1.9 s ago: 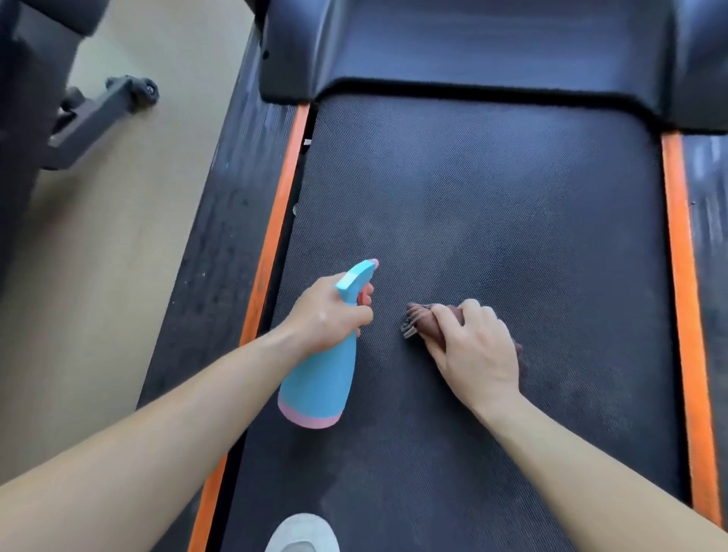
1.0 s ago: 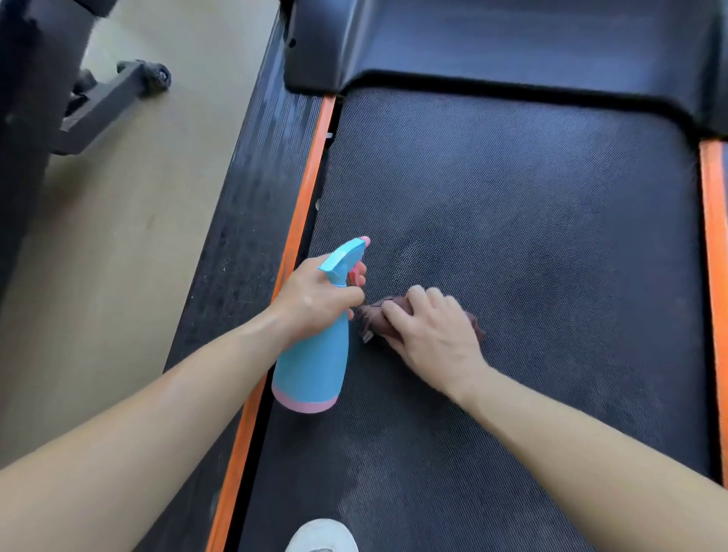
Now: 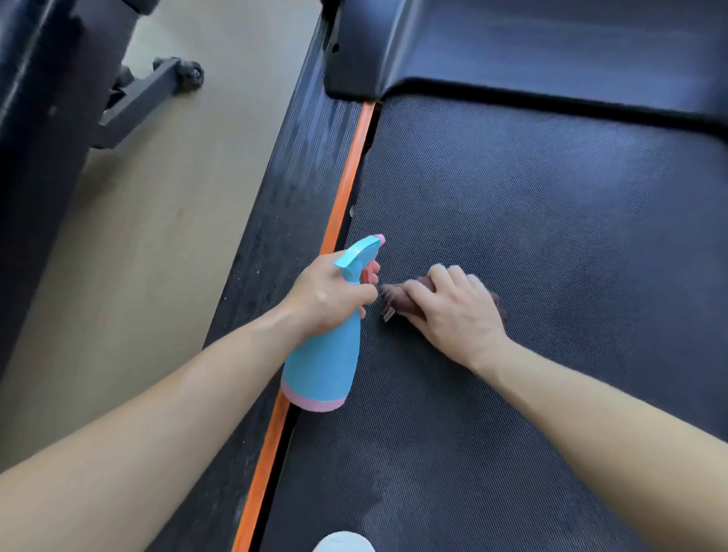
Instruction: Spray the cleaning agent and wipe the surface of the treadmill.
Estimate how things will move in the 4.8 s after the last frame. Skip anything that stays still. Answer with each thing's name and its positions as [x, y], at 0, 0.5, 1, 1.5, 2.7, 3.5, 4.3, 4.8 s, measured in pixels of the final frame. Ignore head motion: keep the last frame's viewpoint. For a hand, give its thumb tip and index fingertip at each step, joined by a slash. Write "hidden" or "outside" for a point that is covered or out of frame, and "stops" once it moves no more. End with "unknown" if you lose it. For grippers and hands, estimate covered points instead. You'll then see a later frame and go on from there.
blue and pink spray bottle: [326, 347] [322, 342] [298, 299] [273, 294] [295, 309] [364, 335] [380, 348] [419, 356]
brown cleaning cloth: [406, 298] [392, 295] [370, 275] [361, 236] [373, 181] [482, 261] [502, 272] [557, 316]
left hand: [368, 291]/[380, 276] [360, 284]/[374, 257] [336, 243]/[353, 194] [306, 233]/[320, 188] [327, 255]/[336, 242] [407, 287]/[422, 258] [428, 304]/[439, 285] [469, 317]/[487, 291]
right hand: [407, 312]/[420, 294] [393, 308]/[407, 291] [369, 290]/[385, 273] [363, 248]/[378, 233] [367, 193]/[384, 180] [477, 271]/[492, 254] [496, 281]/[511, 268] [555, 327]/[570, 314]

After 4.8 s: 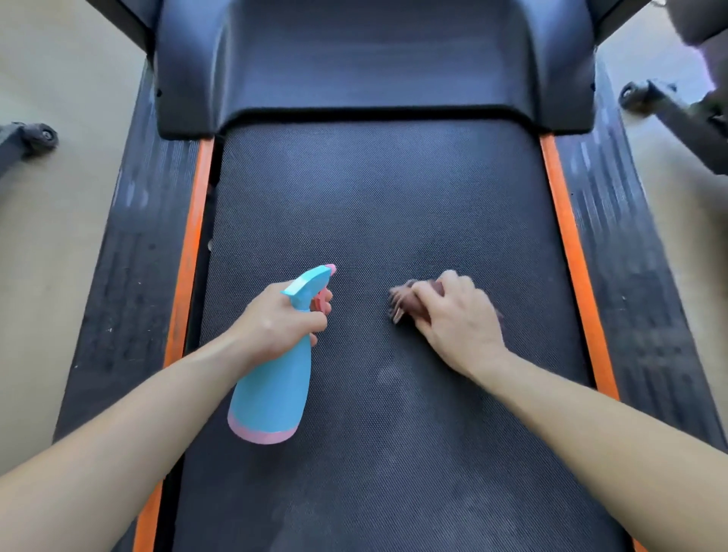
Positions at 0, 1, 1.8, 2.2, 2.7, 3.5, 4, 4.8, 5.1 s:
blue and pink spray bottle: [279, 372] [357, 468] [368, 432] [370, 409] [379, 405] [387, 372] [389, 374] [394, 363] [391, 372]
brown cleaning cloth: [414, 299] [495, 427] [493, 301] [471, 347] [462, 346] [494, 367] [523, 274] [538, 247] [553, 323]
left hand: [319, 322]/[337, 293] [410, 422]/[423, 409] [416, 387]/[426, 373] [415, 363]/[426, 353] [436, 370]/[440, 348] [434, 332]/[445, 317] [442, 337]/[447, 318] [443, 323]/[459, 299] [444, 333]/[454, 308]
right hand: [413, 310]/[426, 295] [494, 441]/[494, 405] [485, 311]/[504, 298] [470, 354]/[483, 339] [464, 355]/[477, 341] [499, 382]/[512, 361] [516, 290]/[540, 288] [563, 257]/[557, 245] [551, 346]/[566, 332]

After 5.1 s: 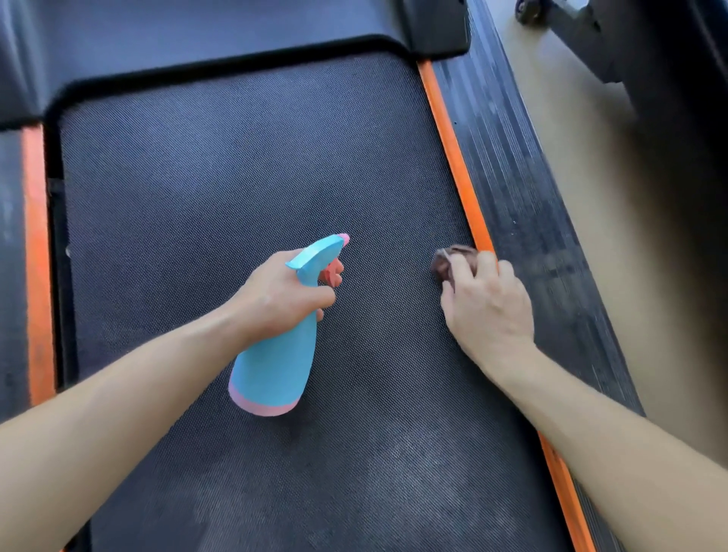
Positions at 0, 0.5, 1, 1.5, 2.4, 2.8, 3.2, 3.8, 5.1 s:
blue and pink spray bottle: [281, 347] [281, 335] [266, 367] [262, 377] outside outside outside outside outside
brown cleaning cloth: [453, 261] [425, 219] [381, 214] [366, 277] [226, 432] [224, 429] [225, 431] [109, 321] [212, 393]
left hand: [329, 295]/[343, 267] [328, 283]/[341, 255] [312, 315]/[324, 297] [308, 320]/[322, 295] outside/[78, 471] outside/[112, 504] [92, 511]/[103, 461] [49, 517]/[55, 457] [81, 497]/[79, 440]
right hand: [454, 285]/[466, 267] [432, 235]/[440, 226] [383, 225]/[388, 205] [368, 291]/[370, 270] [242, 449]/[229, 414] [238, 443]/[234, 414] [236, 447]/[227, 415] [107, 333]/[110, 306] [207, 408]/[217, 379]

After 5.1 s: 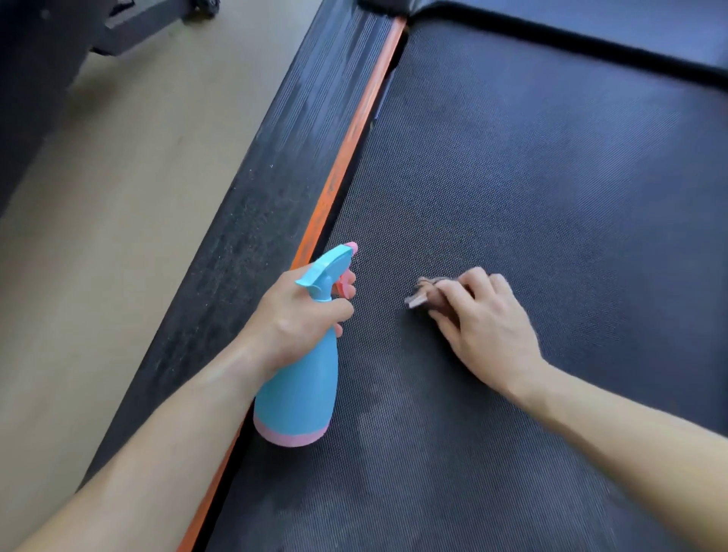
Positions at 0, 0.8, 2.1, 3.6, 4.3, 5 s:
blue and pink spray bottle: [304, 371] [266, 432] [264, 389] [434, 380] [491, 509] outside
brown cleaning cloth: [438, 296] [368, 227] [368, 219] [540, 397] [636, 491] outside
left hand: [350, 306]/[363, 262] [311, 360]/[327, 322] [299, 314]/[314, 262] [492, 326]/[517, 269] [572, 487]/[589, 453] outside
right hand: [432, 304]/[444, 287] [367, 238]/[385, 230] [370, 232]/[384, 215] [543, 410]/[549, 381] [637, 496]/[650, 488] outside

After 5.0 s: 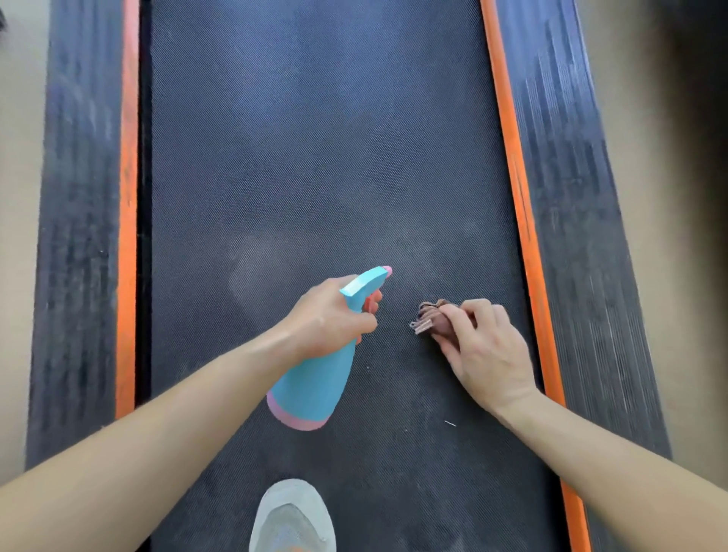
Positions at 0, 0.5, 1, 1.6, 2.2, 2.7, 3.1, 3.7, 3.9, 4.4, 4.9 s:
blue and pink spray bottle: [320, 369] [292, 367] [294, 340] [290, 335] [291, 337] [305, 330] [324, 331] [334, 341] [330, 345] [311, 335] [270, 357]
brown cleaning cloth: [440, 321] [421, 243] [387, 260] [374, 201] [379, 243] [410, 216] [424, 265] [452, 290] [456, 209] [418, 223] [373, 230]
left hand: [369, 324]/[378, 309] [336, 314]/[344, 299] [335, 286]/[342, 264] [329, 283]/[338, 261] [335, 287]/[342, 266] [350, 283]/[359, 258] [369, 282]/[377, 259] [381, 297]/[389, 275] [378, 301]/[387, 284] [355, 290]/[366, 271] [311, 306]/[323, 278]
right hand: [439, 327]/[450, 304] [417, 248]/[432, 233] [389, 267]/[404, 255] [375, 212]/[391, 199] [384, 255]/[397, 239] [412, 224]/[430, 215] [423, 267]/[440, 261] [453, 291]/[470, 289] [458, 218]/[478, 212] [418, 232]/[435, 224] [374, 236]/[393, 225]

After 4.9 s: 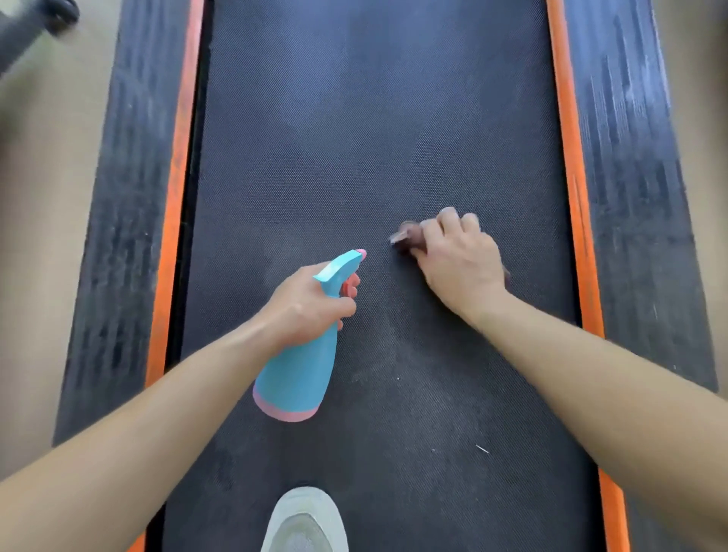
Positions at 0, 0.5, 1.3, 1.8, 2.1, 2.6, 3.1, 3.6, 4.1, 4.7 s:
blue and pink spray bottle: [301, 357] [235, 420] [179, 461] [187, 435] [183, 424] [183, 415] [182, 416] [184, 411] [157, 446] [127, 457]
brown cleaning cloth: [415, 236] [350, 345] [292, 218] [272, 253] [270, 325] [267, 339] [271, 338] [280, 358] [257, 369] [216, 324]
left hand: [348, 308]/[361, 281] [278, 359]/[290, 342] [207, 392]/[227, 361] [210, 366]/[218, 351] [207, 353]/[217, 336] [202, 346]/[212, 330] [205, 348]/[214, 334] [202, 346]/[215, 319] [175, 377]/[189, 351] [148, 384]/[153, 341]
right hand: [416, 242]/[436, 232] [358, 351]/[368, 336] [288, 230]/[305, 210] [275, 260]/[289, 240] [277, 329]/[287, 311] [273, 347]/[281, 328] [275, 342]/[285, 322] [286, 359]/[294, 337] [263, 372]/[271, 350] [226, 332]/[233, 309]

